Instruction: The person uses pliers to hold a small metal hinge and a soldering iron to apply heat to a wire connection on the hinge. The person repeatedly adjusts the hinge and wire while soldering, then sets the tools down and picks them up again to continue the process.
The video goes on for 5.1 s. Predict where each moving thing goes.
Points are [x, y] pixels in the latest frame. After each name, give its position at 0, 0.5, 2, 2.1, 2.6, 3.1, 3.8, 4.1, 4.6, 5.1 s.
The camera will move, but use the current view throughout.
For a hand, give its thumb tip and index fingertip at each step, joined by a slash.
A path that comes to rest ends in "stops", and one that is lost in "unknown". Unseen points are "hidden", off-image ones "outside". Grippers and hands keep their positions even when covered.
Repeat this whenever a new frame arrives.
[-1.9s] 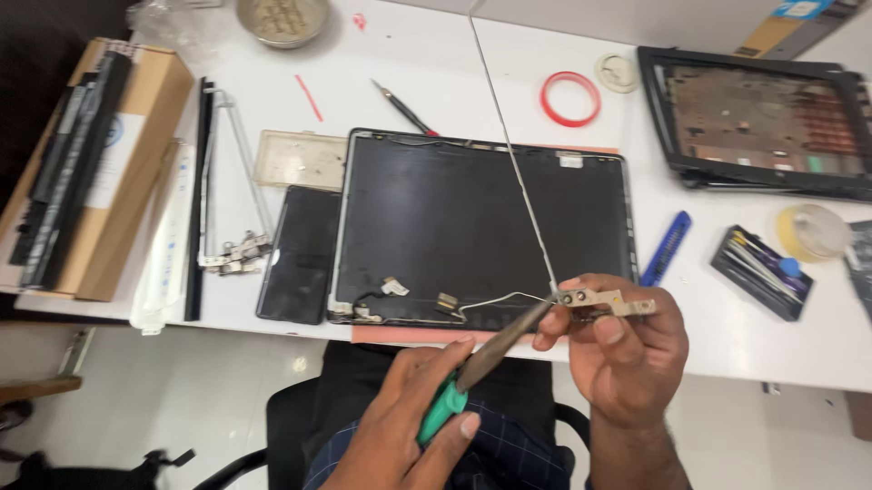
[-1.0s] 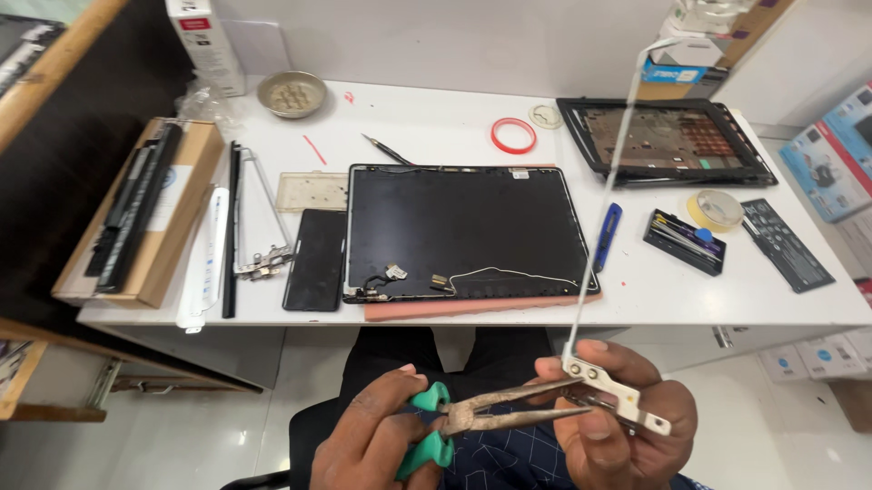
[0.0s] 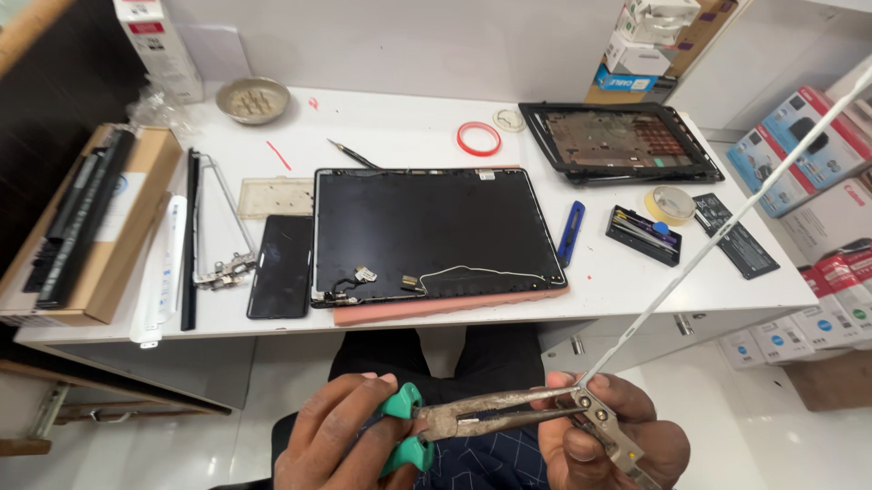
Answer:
green-handled needle-nose pliers: [441, 422] [459, 431] [429, 434] [431, 432] [436, 424] [433, 417] [426, 419] [429, 421] [426, 425] [417, 423]
metal laptop hinge with long thin bracket: [583, 395] [614, 401] [571, 428] [569, 417] [566, 390] [559, 374] [546, 384] [548, 387] [537, 376] [518, 365]
left hand: [421, 437]/[405, 425] [436, 449]/[412, 435] [395, 429]/[390, 422] [400, 435]/[391, 425] [413, 436]/[401, 426] [413, 420]/[402, 407] [401, 421]/[389, 412] [408, 421]/[392, 418] [414, 416]/[386, 439] [400, 423]/[378, 449]
right hand: [580, 433]/[593, 429] [597, 426]/[616, 389] [600, 459]/[591, 407] [577, 463]/[591, 413] [567, 431]/[567, 400] [565, 416]/[563, 403] [553, 428]/[552, 392] [550, 433]/[553, 410] [539, 425]/[538, 387] [525, 410]/[523, 386]

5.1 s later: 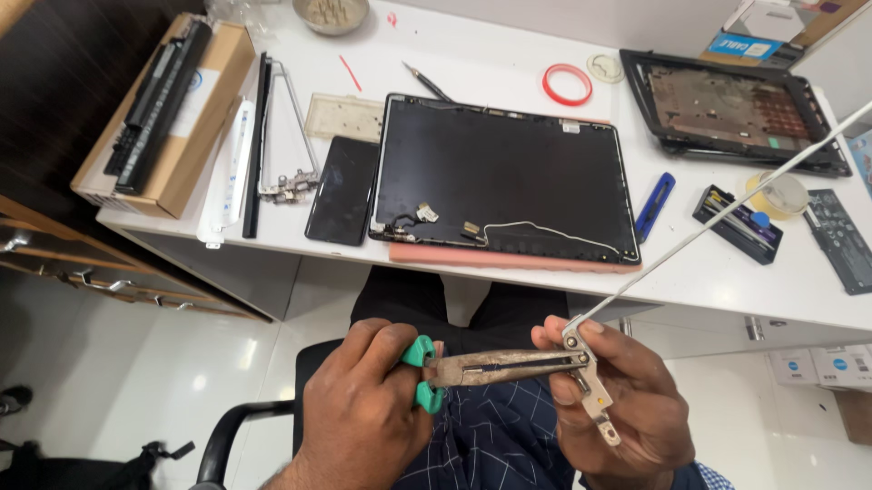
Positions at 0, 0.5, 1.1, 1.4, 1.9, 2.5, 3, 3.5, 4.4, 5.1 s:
green-handled needle-nose pliers: [451, 370] [445, 380] [444, 383] [446, 378] [447, 368] [470, 370] [472, 369] [470, 371] [517, 440] [516, 437]
metal laptop hinge with long thin bracket: [571, 336] [563, 345] [563, 344] [562, 352] [567, 339] [580, 332] [598, 329] [626, 318] [598, 352] [597, 353]
left hand: [434, 367]/[410, 386] [423, 384]/[410, 392] [419, 390]/[405, 404] [420, 384]/[411, 386] [419, 377]/[411, 374] [440, 392]/[431, 386] [438, 392]/[429, 386] [467, 392]/[455, 388] outside outside
right hand: [570, 382]/[572, 359] [592, 398]/[589, 338] [554, 395]/[577, 340] [563, 385]/[569, 359] [561, 370]/[576, 339] [588, 395]/[600, 364] [626, 421]/[623, 360] [678, 385]/[666, 343] [646, 404]/[642, 364] [641, 405]/[637, 368]

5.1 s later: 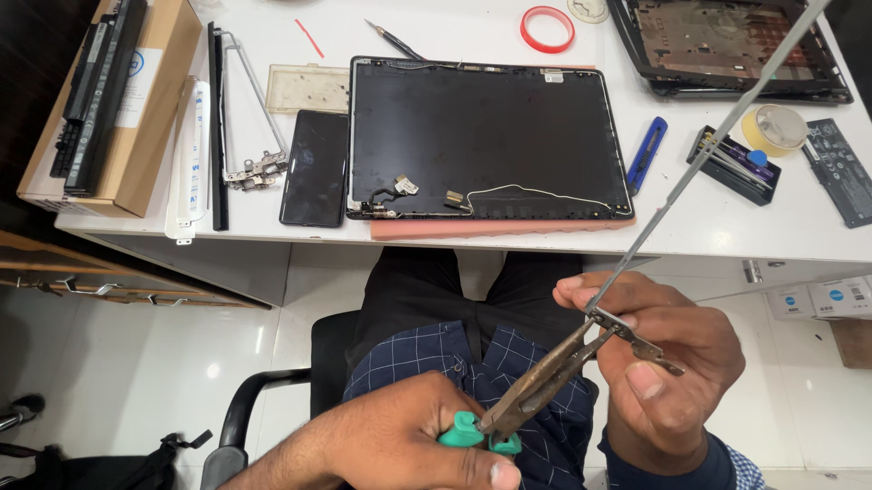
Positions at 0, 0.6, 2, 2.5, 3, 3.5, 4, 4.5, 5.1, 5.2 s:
green-handled needle-nose pliers: [518, 403] [517, 412] [489, 421] [492, 434] [487, 431] [439, 317] [470, 306] [399, 279] [389, 266] [390, 265]
metal laptop hinge with long thin bracket: [594, 313] [591, 322] [581, 350] [588, 370] [584, 357] [563, 339] [541, 333] [499, 338] [508, 296] [516, 283]
left hand: [505, 468]/[460, 487] [495, 474]/outside [473, 476]/outside [475, 488]/outside outside [472, 363]/[476, 357] [482, 357]/[434, 389] [467, 355]/[466, 329] [447, 320]/[450, 317] [444, 317]/[446, 317]
right hand: [640, 361]/[636, 325] [649, 372]/[627, 335] [653, 375]/[629, 346] [675, 392]/[636, 367] [679, 379]/[636, 348] [614, 343]/[611, 333] [583, 345]/[578, 328] [539, 355]/[534, 328] [511, 303]/[517, 289] [522, 289]/[527, 278]

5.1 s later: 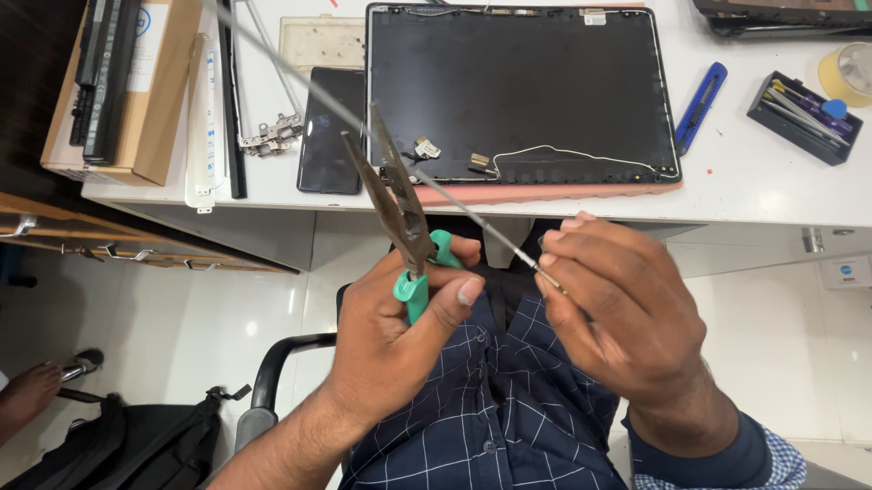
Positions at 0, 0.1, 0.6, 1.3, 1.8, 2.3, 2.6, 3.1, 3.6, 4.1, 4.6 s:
green-handled needle-nose pliers: [410, 234] [411, 234] [409, 249] [426, 282] [442, 224] [449, 237] [455, 232] [429, 215] [448, 219] [462, 229] [503, 264]
metal laptop hinge with long thin bracket: [535, 267] [544, 254] [501, 298] [505, 314] [487, 278] [487, 301] [494, 298] [489, 265] [564, 148] [558, 169] [583, 175]
left hand: [470, 291]/[473, 288] [467, 289]/[469, 288] [484, 316]/[488, 289] [505, 330]/[497, 301] [481, 285]/[494, 286] [486, 313]/[497, 316] [489, 308]/[502, 315] [472, 282]/[470, 280] [462, 275]/[461, 284] [472, 279]/[464, 296] [491, 321]/[489, 325]
right hand: [538, 275]/[545, 260] [551, 259]/[556, 249] [541, 313]/[529, 285] [521, 319]/[529, 303] [497, 296]/[494, 286] [516, 324]/[526, 327] [522, 321]/[529, 328] [521, 285]/[528, 275] [595, 144]/[594, 135] [596, 168]/[594, 157] [635, 178]/[632, 171]

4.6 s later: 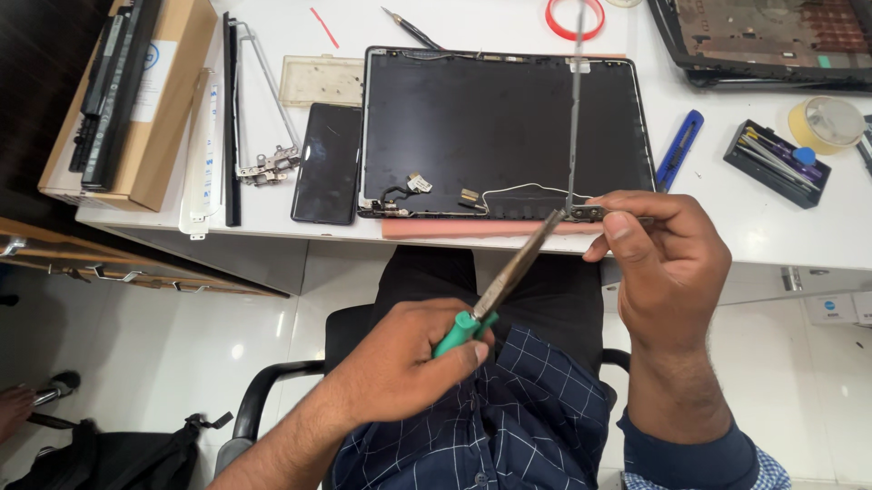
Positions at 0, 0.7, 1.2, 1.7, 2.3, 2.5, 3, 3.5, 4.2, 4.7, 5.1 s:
green-handled needle-nose pliers: [493, 295] [504, 327] [500, 334] [501, 337] [501, 347] [501, 351] [497, 349] [495, 349] [497, 354] stops
metal laptop hinge with long thin bracket: [571, 211] [556, 247] [555, 255] [558, 262] [552, 271] [559, 271] [566, 269] [565, 268] [572, 279] stops
left hand: [480, 353]/[478, 356] [468, 388]/[484, 400] [459, 389]/[475, 407] [480, 388]/[472, 410] [490, 406]/[468, 421] [489, 408]/[481, 422] [486, 401]/[481, 421] [484, 400]/[476, 421] [487, 398]/[471, 423] [485, 405]/[474, 429] [482, 407]/[486, 427]
right hand: [620, 217]/[617, 209] [613, 255]/[603, 249] [616, 264]/[599, 260] [620, 273]/[605, 268] [616, 281]/[604, 277] [623, 277]/[610, 273] [632, 276]/[615, 275] [632, 275]/[615, 274] [639, 283]/[621, 283] [641, 290]/[630, 280] [641, 291]/[627, 283]

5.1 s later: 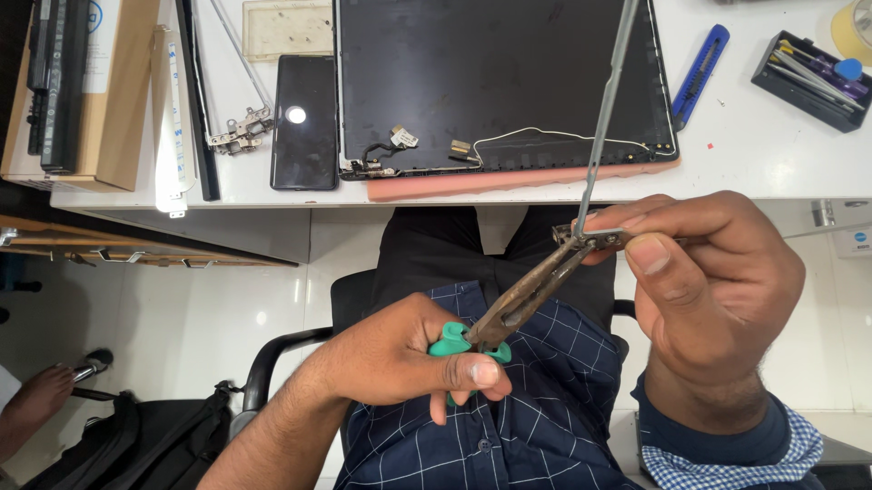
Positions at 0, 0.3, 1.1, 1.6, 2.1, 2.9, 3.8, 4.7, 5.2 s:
green-handled needle-nose pliers: [501, 317] [501, 320] [504, 323] [503, 321] [501, 322] [503, 323] [501, 326] [507, 308] [485, 264]
metal laptop hinge with long thin bracket: [579, 235] [578, 235] [578, 238] [569, 239] [571, 241] [579, 245] [586, 248] [622, 164] [592, 188]
left hand: [485, 368]/[493, 385] [487, 370]/[491, 388] [489, 370]/[486, 393] [487, 366]/[481, 393] [489, 363]/[479, 389] [489, 362]/[473, 390] [487, 367]/[478, 390] [501, 360]/[492, 375] [493, 311]/[459, 342]
right hand: [651, 241]/[636, 233] [649, 241]/[636, 233] [650, 245]/[638, 236] [645, 252]/[636, 245] [648, 254]/[640, 238] [660, 254]/[649, 250] [666, 262]/[656, 250] [637, 212]/[667, 195] [586, 193]/[611, 196]

